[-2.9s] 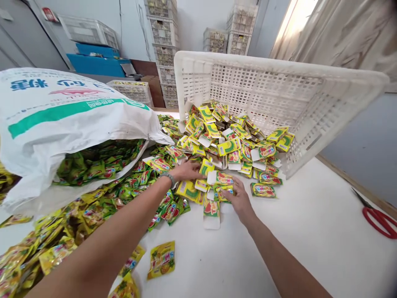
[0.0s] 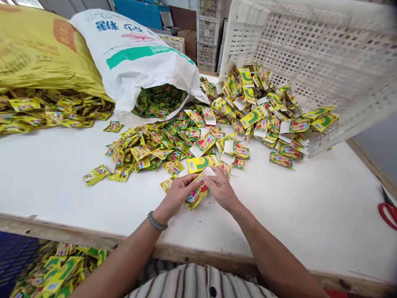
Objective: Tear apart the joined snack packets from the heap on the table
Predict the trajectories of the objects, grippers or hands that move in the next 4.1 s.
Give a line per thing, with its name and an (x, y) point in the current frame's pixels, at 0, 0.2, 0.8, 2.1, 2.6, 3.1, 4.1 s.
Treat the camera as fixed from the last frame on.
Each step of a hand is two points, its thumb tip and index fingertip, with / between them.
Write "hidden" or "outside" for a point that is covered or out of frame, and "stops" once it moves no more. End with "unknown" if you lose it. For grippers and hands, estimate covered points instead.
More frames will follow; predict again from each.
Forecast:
small yellow-green snack box: (197, 193) (196, 188) (193, 193) (179, 199) hidden hidden hidden
small yellow-green snack box: (202, 164) (202, 164) (202, 164) (202, 164) (194, 165) (138, 183) (97, 205)
left hand: (204, 180)/(207, 177) (200, 174)/(199, 167) (198, 177)/(191, 170) (186, 183)/(184, 175) (123, 199)/(119, 187) (150, 183)/(148, 176) (109, 191)/(105, 186)
right hand: (204, 177)/(201, 185) (206, 175)/(204, 172) (204, 180)/(199, 176) (189, 192)/(185, 182) (208, 168)/(197, 158) (176, 166)/(175, 154) (158, 172)/(154, 173)

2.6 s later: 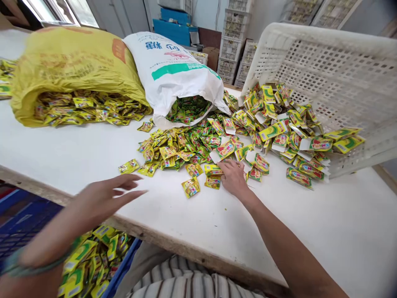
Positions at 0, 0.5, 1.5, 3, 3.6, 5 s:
small yellow-green snack box: (214, 170) (168, 179) (136, 193) (207, 188) (208, 193) (210, 195)
stacked green and yellow snack packets: hidden hidden hidden (220, 172) (222, 180) (223, 181)
left hand: (156, 191)/(150, 180) (177, 180)/(173, 174) (144, 182)/(139, 178) (212, 178)/(209, 174) (214, 184)/(211, 178) (217, 185)/(214, 181)
right hand: (226, 175)/(216, 164) (197, 169)/(197, 157) (181, 172)/(177, 172) (231, 177)/(238, 175) (228, 184)/(228, 179) (222, 179)/(227, 183)

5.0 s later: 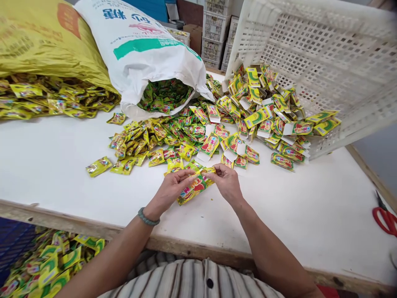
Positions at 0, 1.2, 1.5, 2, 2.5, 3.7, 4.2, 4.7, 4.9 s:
left hand: (199, 177)/(198, 174) (195, 171)/(192, 162) (198, 177)/(194, 167) (197, 176)/(190, 168) (197, 178)/(190, 170) unknown
right hand: (205, 171)/(211, 174) (202, 172)/(205, 167) (203, 173)/(207, 164) (201, 175)/(198, 171) (201, 176)/(200, 174) (197, 172)/(195, 162) (204, 171)/(202, 172) unknown

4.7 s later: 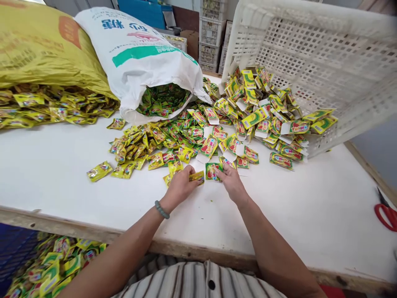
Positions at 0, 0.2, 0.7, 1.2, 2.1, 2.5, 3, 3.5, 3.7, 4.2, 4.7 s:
green snack packet: (208, 173) (210, 174) (206, 170) (219, 170) (223, 166) (217, 169) (212, 168) hidden hidden hidden hidden
small yellow-green snack box: (208, 147) (208, 147) (208, 147) (211, 147) (201, 173) (202, 185) (198, 185) (199, 183) (198, 184) (196, 184) (195, 187)
left hand: (201, 180)/(195, 178) (206, 179)/(201, 175) (207, 171)/(203, 170) (204, 149)/(217, 144) (203, 167)/(199, 170) (212, 180)/(208, 174) (207, 178)/(205, 171) (207, 174)/(205, 168) (205, 171)/(202, 161) (202, 170)/(199, 164) (202, 171)/(196, 165)

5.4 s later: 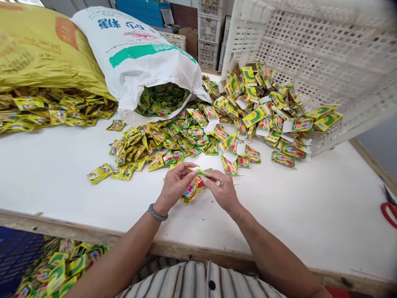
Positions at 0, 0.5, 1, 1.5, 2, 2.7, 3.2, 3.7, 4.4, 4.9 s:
small yellow-green snack box: (193, 187) (172, 200) hidden hidden hidden hidden hidden hidden hidden hidden
green snack packet: hidden (208, 176) (208, 176) (211, 175) (212, 175) (220, 176) (223, 169) (228, 165) (221, 173) (219, 175)
yellow snack packet: hidden (182, 170) (182, 170) (189, 167) (204, 181) hidden hidden hidden hidden hidden
small yellow-green snack box: (229, 166) (229, 166) (229, 166) (229, 166) (229, 166) (206, 174) (203, 170) (203, 171) (201, 186) (201, 190)
left hand: (201, 172)/(198, 167) (179, 189)/(176, 175) (141, 178)/(130, 187) (192, 168)/(187, 166) (211, 178)/(207, 174) (205, 176)/(203, 159) (203, 189)/(206, 166) (205, 179)/(204, 168) (208, 176)/(201, 178) (213, 188)/(212, 183)
right hand: (203, 178)/(198, 176) (193, 185)/(187, 182) (208, 175)/(208, 164) (207, 175)/(211, 175) (207, 177)/(209, 171) (215, 176)/(216, 176) (221, 167)/(221, 166) (228, 162)/(229, 158) (219, 173)/(218, 171) (216, 175)/(215, 170)

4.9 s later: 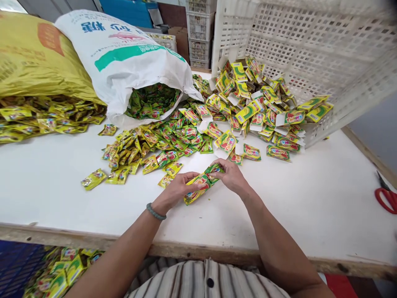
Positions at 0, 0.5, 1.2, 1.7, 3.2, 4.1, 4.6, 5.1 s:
small yellow-green snack box: (197, 189) (195, 182) (194, 182) (194, 177) (191, 184) (186, 183) (185, 184) outside
left hand: (207, 186)/(206, 181) (204, 177)/(202, 171) (202, 175)/(200, 171) (199, 171)/(195, 160) (194, 170)/(192, 168) (189, 167)/(186, 166) (190, 167)/(188, 166) (94, 202)/(96, 194)
right hand: (210, 173)/(210, 168) (210, 168)/(211, 158) (203, 168)/(202, 166) (202, 170)/(199, 170) (200, 174)/(200, 172) (198, 177)/(191, 174) (192, 179)/(188, 168) (203, 168)/(198, 171)

